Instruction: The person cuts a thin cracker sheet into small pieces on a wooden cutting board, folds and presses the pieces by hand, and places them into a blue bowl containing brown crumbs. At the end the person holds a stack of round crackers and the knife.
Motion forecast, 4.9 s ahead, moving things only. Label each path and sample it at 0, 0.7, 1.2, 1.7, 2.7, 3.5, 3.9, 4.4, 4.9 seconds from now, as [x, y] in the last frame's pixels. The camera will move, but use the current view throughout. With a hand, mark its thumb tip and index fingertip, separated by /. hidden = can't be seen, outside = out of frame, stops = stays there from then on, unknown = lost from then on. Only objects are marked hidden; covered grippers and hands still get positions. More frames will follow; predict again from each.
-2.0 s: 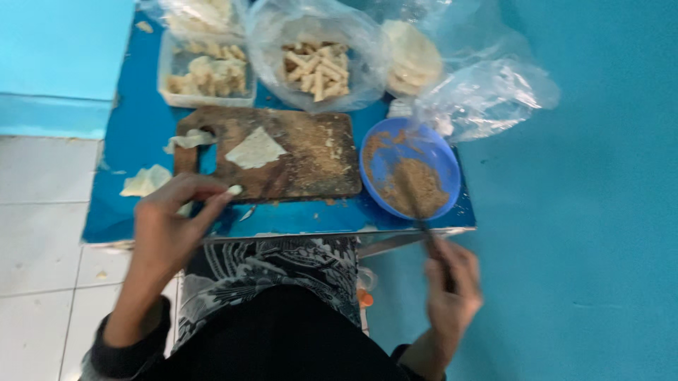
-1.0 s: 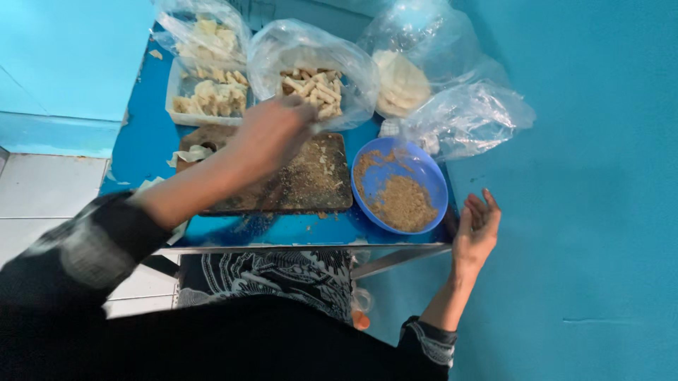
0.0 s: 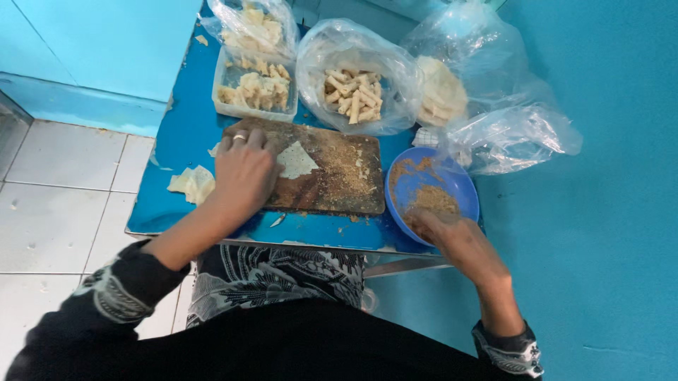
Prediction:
left hand: [279, 171]/[268, 156] [272, 161]/[269, 155] [274, 162]/[274, 157] [290, 156]/[290, 152] [288, 161]/[287, 155] [289, 156]/[290, 152] [292, 168]/[291, 164] stops
right hand: [420, 232]/[414, 212] [311, 165]/[310, 147] [321, 166]/[328, 155] [313, 162]/[317, 152] [299, 171]/[301, 152] [300, 161]/[304, 155] [304, 168]/[306, 162] [303, 171]/[309, 163] [304, 164]/[307, 157]

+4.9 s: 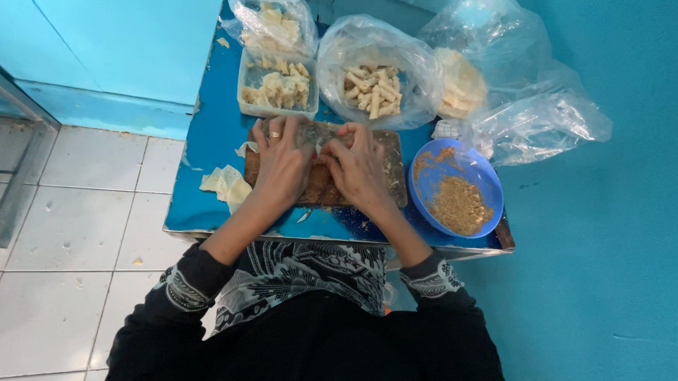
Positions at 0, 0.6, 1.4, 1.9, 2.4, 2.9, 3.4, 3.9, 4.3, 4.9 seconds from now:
thin pastry wrapper piece: [319, 149] [318, 158] [313, 151] [312, 145] [320, 190] [328, 172] hidden hidden hidden hidden
thin pastry wrapper piece: hidden hidden hidden hidden hidden hidden [240, 200] [240, 200] [240, 200] [284, 187]
thin pastry wrapper piece: [227, 184] [227, 184] [227, 184] [227, 184] [227, 184] [227, 184] [230, 182] [220, 158] [224, 172] [221, 174]
left hand: [311, 160]/[308, 158] [309, 165]/[310, 156] [293, 148]/[301, 131] [261, 172]/[257, 156] [312, 192]/[310, 183] [292, 193]/[286, 174] [232, 191]/[220, 179] [223, 162]/[210, 153] [225, 177]/[211, 150] [261, 180]/[262, 177]
right hand: [323, 160]/[326, 153] [322, 173]/[325, 164] [321, 147]/[326, 142] [317, 151]/[325, 145] [319, 205]/[315, 195] [330, 176]/[329, 164] [314, 183]/[310, 152] [274, 191]/[280, 146] [319, 195]/[323, 168] [352, 203]/[353, 181]

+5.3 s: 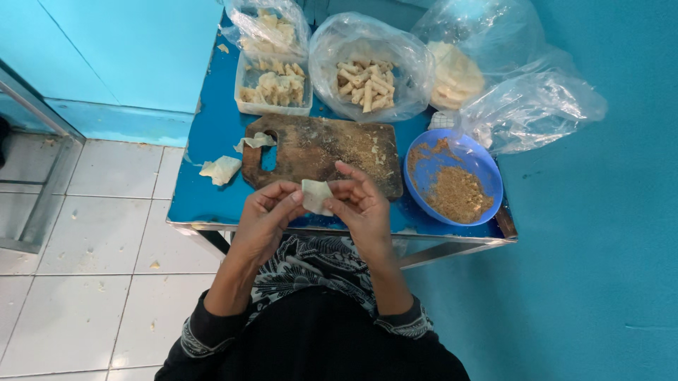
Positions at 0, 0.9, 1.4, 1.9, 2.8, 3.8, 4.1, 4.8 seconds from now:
thin pastry wrapper piece: [317, 197] [314, 173] [316, 173] [316, 174] hidden [313, 174] stops
left hand: [297, 195]/[303, 190] [301, 185]/[305, 174] [307, 185]/[307, 179] [308, 182]/[308, 174] [297, 181]/[303, 168] [303, 200]/[308, 178] [305, 198]/[310, 181] [288, 196]/[298, 174]
right hand: [326, 203]/[338, 164] [325, 152]/[316, 128] [292, 113]/[288, 105] [269, 110]/[269, 104] [317, 183]/[308, 159] [328, 191]/[317, 160] [350, 149]/[321, 129] [394, 176]/[390, 144]

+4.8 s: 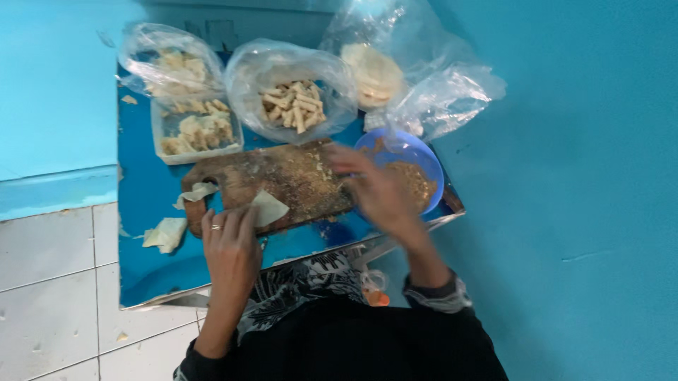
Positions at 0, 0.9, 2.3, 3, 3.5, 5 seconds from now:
left hand: [249, 232]/[252, 209] [237, 227]/[228, 221] [261, 223]/[255, 212] [254, 235]/[257, 221] [260, 215]/[252, 217] [259, 221]/[258, 210]
right hand: [347, 185]/[334, 156] [393, 197]/[391, 172] [296, 219]/[284, 209] [284, 227]/[274, 210] [277, 215]/[280, 207] [283, 212]/[283, 208]

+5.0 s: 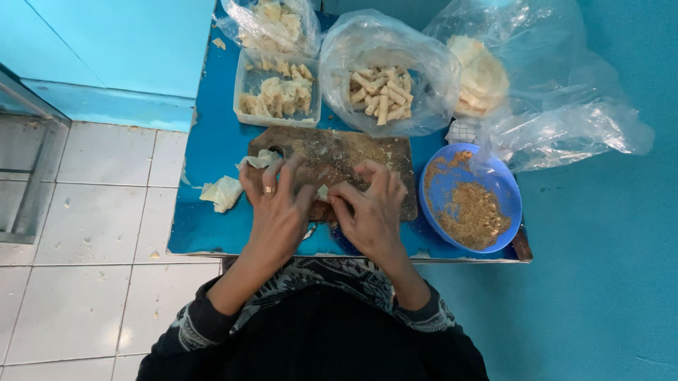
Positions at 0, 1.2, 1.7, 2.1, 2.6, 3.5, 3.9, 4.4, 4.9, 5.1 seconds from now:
thin pastry wrapper piece: [322, 194] [330, 198] [333, 191] [330, 198] [330, 197] [292, 197] [285, 205] [280, 205] [284, 203] [285, 196]
left hand: [307, 201]/[309, 189] [316, 204]/[314, 197] [322, 205]/[327, 197] [323, 207]/[325, 196] [325, 210]/[329, 195] [290, 203]/[294, 180] [280, 208]/[282, 193] [277, 208]/[276, 196] [281, 206]/[276, 195] [282, 202]/[278, 190]
right hand: [333, 199]/[334, 195] [334, 193]/[331, 184] [337, 200]/[357, 157] [335, 209]/[348, 172] [338, 201]/[352, 168] [400, 171]/[387, 152] [408, 181]/[395, 162] [321, 123]/[311, 114] [317, 117]/[319, 113] [304, 157]/[308, 144]

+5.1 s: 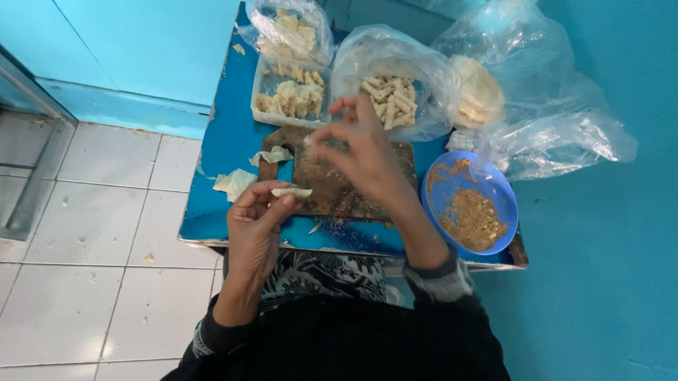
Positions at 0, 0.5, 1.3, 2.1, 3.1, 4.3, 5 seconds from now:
thin pastry wrapper piece: [291, 193] [299, 189] [292, 195] [308, 205] [389, 114] stops
thin pastry wrapper piece: [235, 184] [235, 184] [235, 184] [235, 184] [239, 173] [330, 204] [338, 211]
left hand: [289, 198]/[286, 186] [300, 198]/[296, 186] [290, 204]/[280, 190] [303, 211]/[295, 201] [226, 181]/[219, 176] [322, 214]/[316, 194] [325, 214]/[322, 186]
right hand: [313, 156]/[317, 143] [332, 207]/[304, 183] [322, 145]/[314, 134] [326, 214]/[332, 186] [382, 169]/[399, 124] [333, 205]/[359, 152] [346, 211]/[352, 156]

